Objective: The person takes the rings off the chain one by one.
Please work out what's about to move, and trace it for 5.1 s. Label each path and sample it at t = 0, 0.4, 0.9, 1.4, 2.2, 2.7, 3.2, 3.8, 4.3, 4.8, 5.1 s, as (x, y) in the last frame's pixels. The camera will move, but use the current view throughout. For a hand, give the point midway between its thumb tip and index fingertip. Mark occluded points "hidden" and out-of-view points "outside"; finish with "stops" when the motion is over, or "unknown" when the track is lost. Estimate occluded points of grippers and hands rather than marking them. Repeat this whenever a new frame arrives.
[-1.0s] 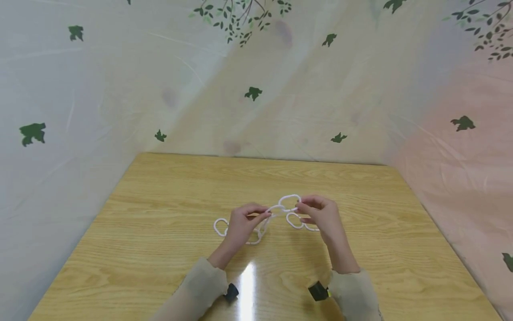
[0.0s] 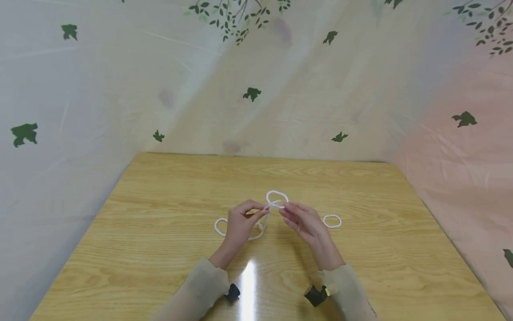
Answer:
white plastic ring: (277, 199) (278, 196) (277, 197) (281, 196) (285, 201) (281, 209) (277, 218) stops
right hand: (287, 206) (287, 204) (288, 204) (290, 203) (293, 202) (291, 209) (287, 216) stops

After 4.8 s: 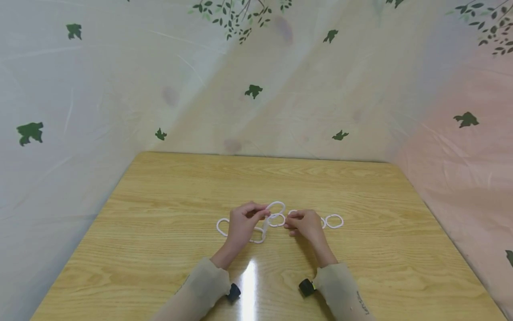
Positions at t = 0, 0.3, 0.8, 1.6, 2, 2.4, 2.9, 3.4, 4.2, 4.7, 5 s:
right hand: (287, 219) (287, 219) (287, 218) (285, 217) (284, 214) (283, 211) (282, 210) stops

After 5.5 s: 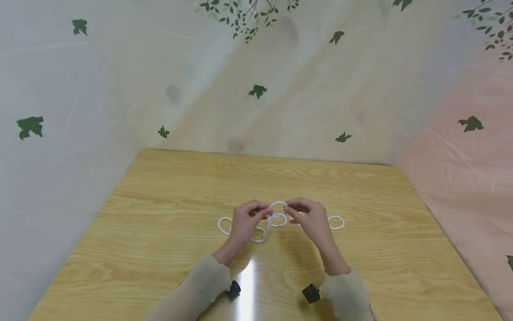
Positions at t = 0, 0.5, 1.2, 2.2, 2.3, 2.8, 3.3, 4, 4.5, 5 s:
white plastic ring chain: (256, 235) (255, 233) (256, 235) (255, 233) (255, 232) (255, 232) (232, 223) (230, 222) (252, 209) (252, 209)
white plastic ring: (278, 209) (277, 207) (276, 207) (279, 202) (279, 202) (283, 199) (289, 196) (293, 195) (292, 196) (289, 197)
white plastic ring: (267, 223) (265, 221) hidden (271, 216) (271, 216) (273, 213) (275, 210) (274, 203) stops
right hand: (285, 207) (284, 205) (285, 205) (288, 200) (288, 199) (292, 197) (298, 195) (303, 194) (301, 195) (299, 197)

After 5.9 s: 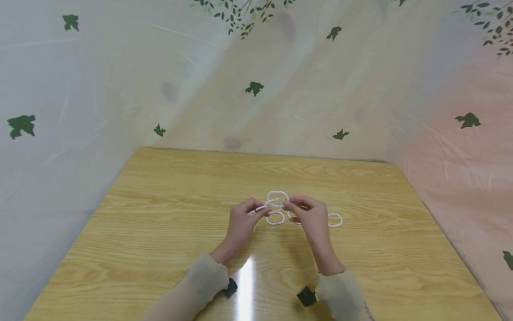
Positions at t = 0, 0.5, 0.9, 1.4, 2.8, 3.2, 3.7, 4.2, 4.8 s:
white plastic ring chain: (256, 211) (258, 214) (260, 214) (259, 215) (242, 227) (239, 225) (233, 221) (228, 221) (227, 220)
white plastic ring: (277, 199) (277, 197) (278, 197) (279, 198) (284, 200) (282, 202) (272, 205) (258, 213) (256, 219)
white plastic ring: (273, 204) (275, 207) (276, 208) (274, 208) (265, 208) (259, 206) (251, 203) (246, 201) (246, 201)
left hand: (270, 209) (272, 212) (273, 212) (272, 214) (258, 210) (253, 208) (247, 205) (241, 204) (241, 203)
right hand: (287, 201) (286, 202) (286, 203) (287, 202) (293, 202) (291, 204) (282, 207) (267, 213) (263, 218)

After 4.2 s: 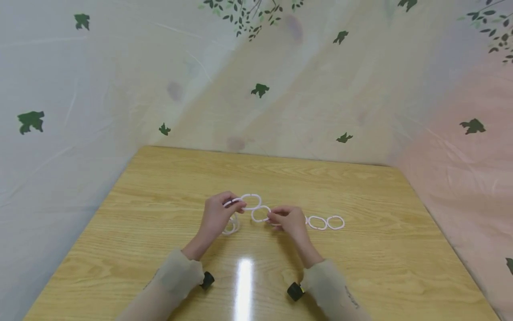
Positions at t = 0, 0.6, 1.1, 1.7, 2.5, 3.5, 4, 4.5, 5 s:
white plastic ring: (250, 202) (250, 202) (249, 203) (252, 203) (262, 207) (267, 210) (266, 214) (262, 218) (262, 220)
left hand: (245, 204) (244, 204) (244, 204) (245, 206) (253, 211) (244, 210) (247, 214) stops

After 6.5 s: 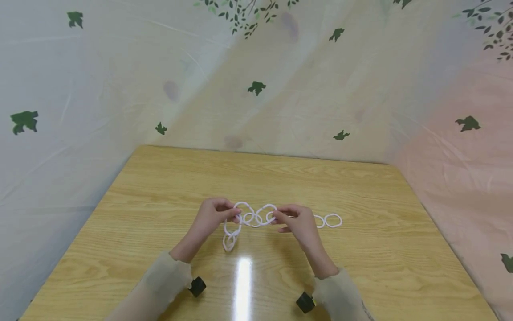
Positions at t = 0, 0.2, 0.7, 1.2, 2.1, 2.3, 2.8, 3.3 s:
white plastic ring: (266, 215) (268, 215) (259, 228) (257, 234) stops
right hand: (275, 212) (275, 213) (269, 227) (264, 233) (269, 228) (263, 224) (254, 221) (254, 217)

